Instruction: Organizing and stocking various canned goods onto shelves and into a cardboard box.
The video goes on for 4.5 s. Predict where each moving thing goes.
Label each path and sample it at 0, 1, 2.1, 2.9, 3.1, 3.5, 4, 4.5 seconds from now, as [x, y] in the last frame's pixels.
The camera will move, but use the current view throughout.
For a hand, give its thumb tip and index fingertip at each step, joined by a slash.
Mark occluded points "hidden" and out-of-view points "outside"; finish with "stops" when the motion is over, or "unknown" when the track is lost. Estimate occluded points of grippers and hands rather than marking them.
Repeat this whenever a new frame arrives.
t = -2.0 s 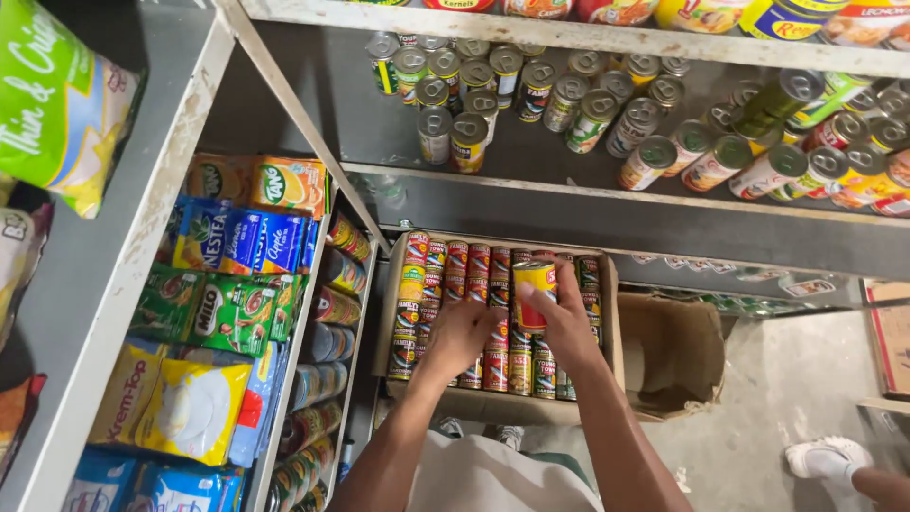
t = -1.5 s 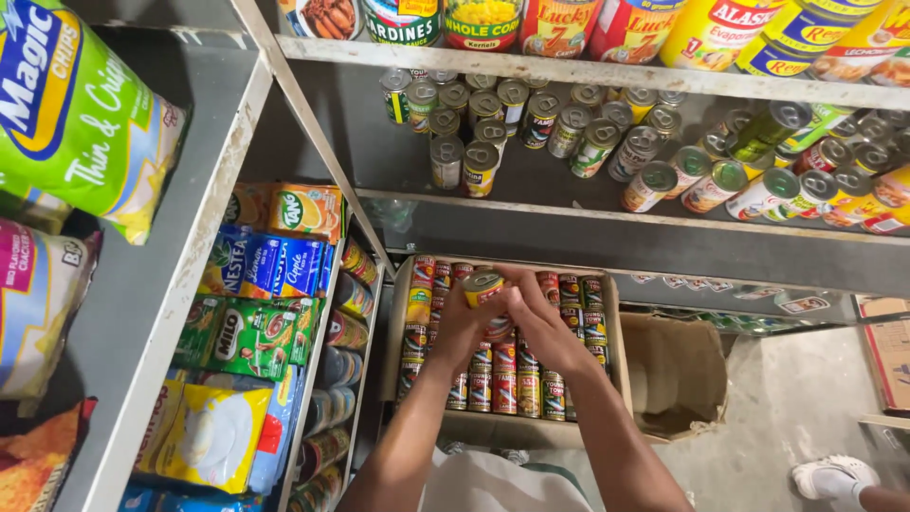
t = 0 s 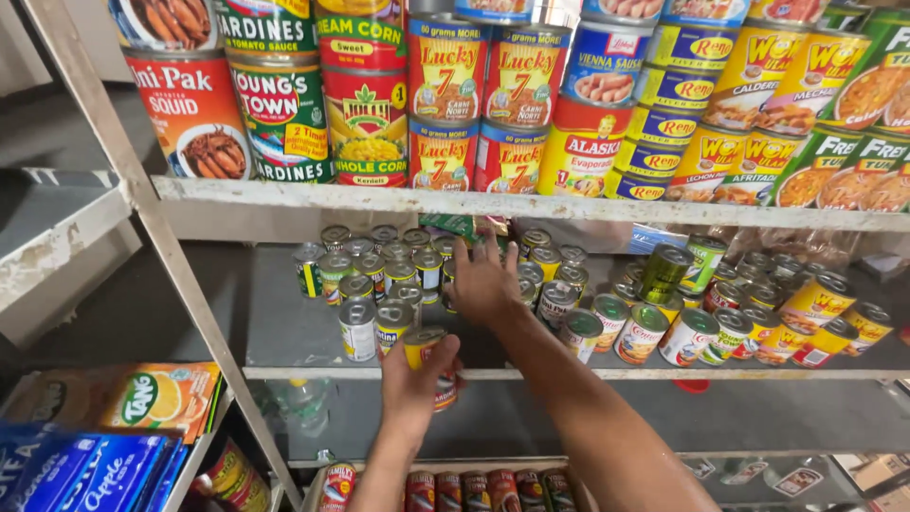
red and yellow 555 sardine can: [429, 364] outside outside [348, 424] [373, 400] [371, 402] [352, 422] [389, 443]
black Family's Brand sardine can: hidden [493, 436] [439, 454] [466, 489] [434, 496] [427, 506] outside [520, 442]
left hand: [452, 340]/[450, 339] [385, 506]/[390, 486] outside/[379, 452] [317, 387]/[339, 368] [344, 356]/[367, 343] [353, 363]/[365, 345] [329, 414]/[317, 363] [379, 490]/[359, 410]
right hand: [447, 289]/[463, 239] [544, 403]/[480, 365] [452, 447]/[449, 383] [474, 484]/[450, 419] [414, 497]/[411, 461] [403, 501]/[399, 460] [471, 498]/[453, 461] [522, 443]/[498, 393]

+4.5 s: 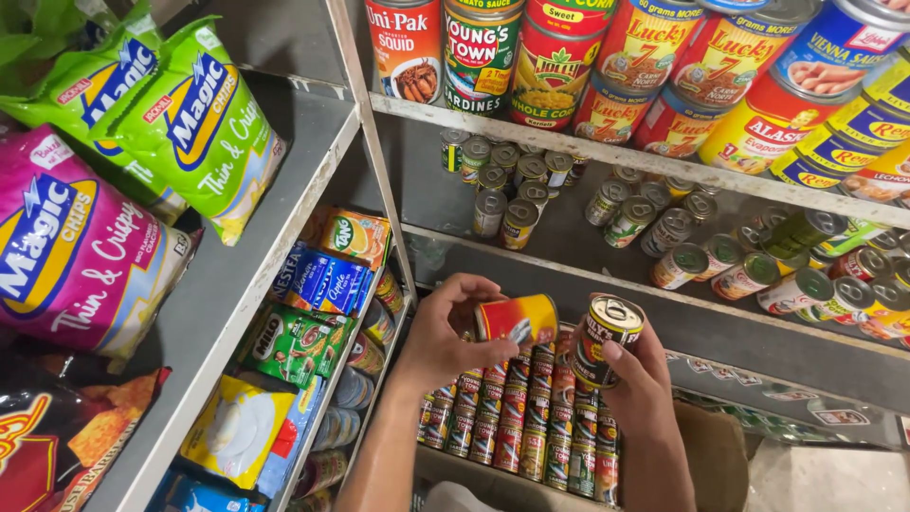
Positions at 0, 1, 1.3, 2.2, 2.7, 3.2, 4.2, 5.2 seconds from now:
red and yellow 555 sardine can: [518, 321] [550, 387] [546, 383] [514, 369] [517, 365] [505, 370] [453, 392] [448, 411]
black Family's Brand sardine can: [604, 341] [583, 313] [577, 310] [535, 305] [539, 308] [524, 304] [463, 359] [461, 378]
left hand: [511, 349]/[498, 292] [508, 330]/[538, 302] [505, 333]/[529, 307] [456, 361]/[484, 323] [472, 370]/[498, 328] [443, 354]/[484, 331] [465, 414]/[454, 378] [455, 434]/[441, 421]
right hand: [606, 344]/[598, 303] [609, 317]/[580, 284] [598, 315]/[571, 286] [511, 345]/[523, 288] [534, 341]/[524, 299] [535, 330]/[516, 301] [465, 375]/[459, 374] [458, 392]/[460, 394]

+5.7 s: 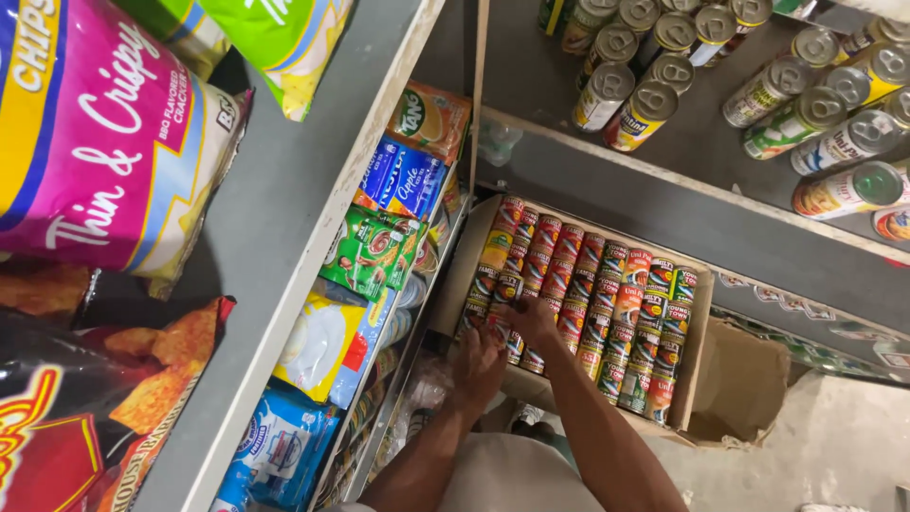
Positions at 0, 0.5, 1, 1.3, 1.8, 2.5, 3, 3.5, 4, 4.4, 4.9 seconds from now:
red and yellow 555 sardine can: [495, 321] [500, 324] [508, 326] [507, 325] [508, 330] [497, 322] [498, 326] [500, 327] [509, 325] [544, 321] [617, 258]
black Family's Brand sardine can: [508, 289] [510, 292] [517, 295] [517, 294] [519, 295] [506, 289] [507, 291] [509, 291] [543, 307] [572, 272] [695, 263]
left hand: [506, 351]/[487, 327] [512, 355]/[494, 333] [509, 353]/[495, 341] [512, 353]/[493, 338] [513, 352]/[493, 339] [510, 356]/[495, 347] [507, 356]/[478, 317] [510, 357]/[484, 323] [529, 337]/[502, 313] [549, 343]/[551, 318] [624, 298]/[637, 238]
right hand: [500, 307]/[502, 309] [503, 310]/[516, 311] [509, 312]/[532, 329] [514, 313]/[523, 316] [514, 314]/[523, 323] [506, 314]/[516, 306] [506, 307]/[510, 308] [501, 311]/[510, 318] [518, 304]/[531, 314] [566, 302]/[561, 285] [648, 289]/[677, 247]

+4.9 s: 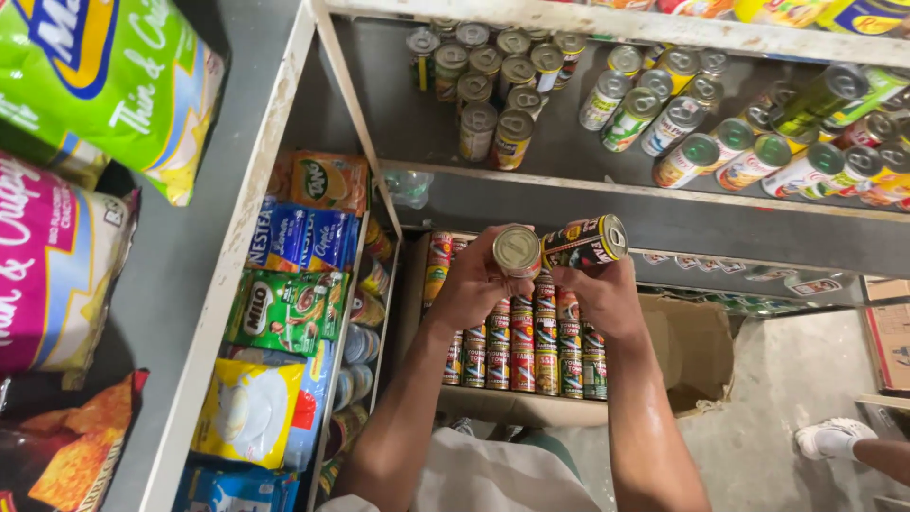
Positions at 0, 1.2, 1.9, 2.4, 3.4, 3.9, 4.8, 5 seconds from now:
red and yellow 555 sardine can: [516, 255] [575, 167] [582, 134] [578, 143] [571, 129] [568, 121] [585, 118] [563, 126]
black Family's Brand sardine can: [584, 243] [623, 184] [614, 104] [603, 108] [639, 125] [624, 149] [597, 171] [614, 156]
left hand: [531, 287]/[528, 234] [600, 180]/[587, 136] [618, 150]/[603, 120] [600, 159]/[589, 115] [598, 140]/[583, 111] [593, 127]/[580, 95] [613, 127]/[601, 92] [584, 131]/[571, 113]
right hand: [555, 275]/[567, 234] [620, 199]/[650, 165] [622, 124]/[653, 79] [606, 133]/[642, 79] [630, 138]/[668, 116] [618, 168]/[649, 143] [640, 146]/[618, 138] [636, 140]/[618, 139]

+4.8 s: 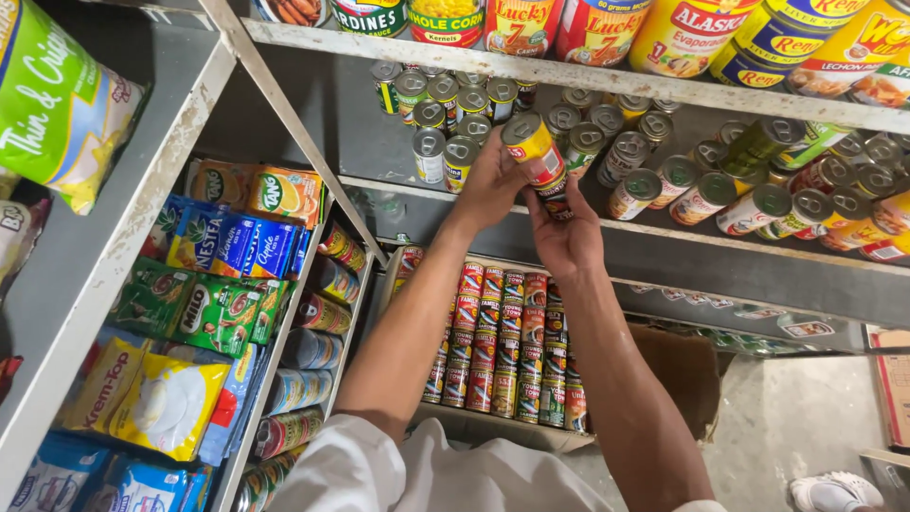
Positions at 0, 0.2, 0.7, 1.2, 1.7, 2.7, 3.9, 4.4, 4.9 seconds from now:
red and yellow 555 sardine can: [533, 149] [518, 154] [524, 174] stops
black Family's Brand sardine can: [556, 199] [572, 186] [592, 165] [562, 170] stops
left hand: [539, 162]/[534, 127] [523, 162]/[515, 144] [525, 179]/[533, 170] [536, 189]/[504, 159] [517, 200]/[504, 169] [396, 346]/[372, 339] [375, 338]/[368, 344] [379, 329]/[375, 334] [377, 325]/[379, 326]
right hand: [579, 179]/[560, 171] [574, 174]/[559, 172] [575, 164]/[614, 147] [543, 192]/[591, 143] [535, 197]/[570, 157] [586, 347]/[615, 338] [590, 359]/[603, 358] [588, 370]/[603, 363] [583, 371]/[601, 364]

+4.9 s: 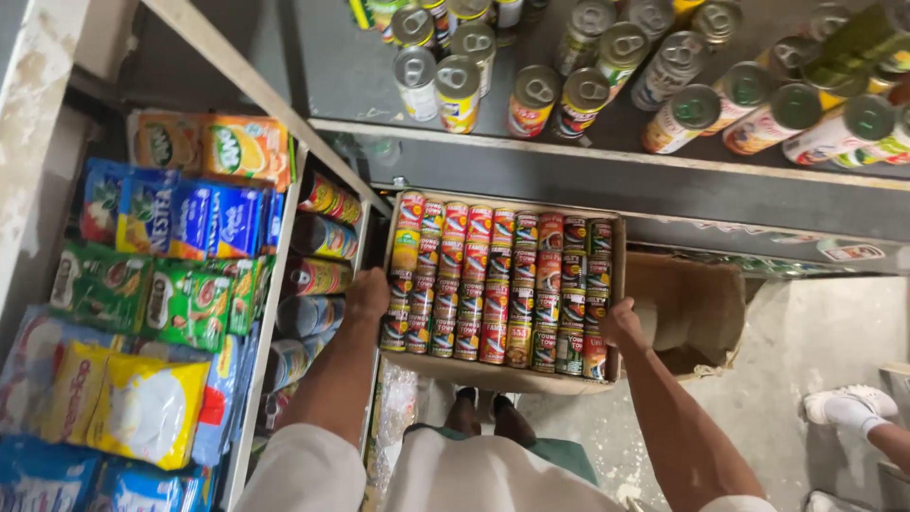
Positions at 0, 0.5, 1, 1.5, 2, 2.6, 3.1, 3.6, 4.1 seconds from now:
left hand: [379, 280]/[380, 281] [385, 281]/[387, 280] [403, 295]/[399, 301] [386, 420]/[389, 427] [357, 502]/[364, 504] outside outside [387, 499]/[372, 494] [389, 488]/[376, 507]
right hand: [599, 317]/[619, 308] [604, 316]/[624, 310] [556, 300]/[569, 283] [487, 361]/[488, 352] [419, 421]/[416, 410] [388, 459]/[381, 448] [388, 454]/[378, 431] [385, 429]/[370, 407] [405, 405]/[381, 385]

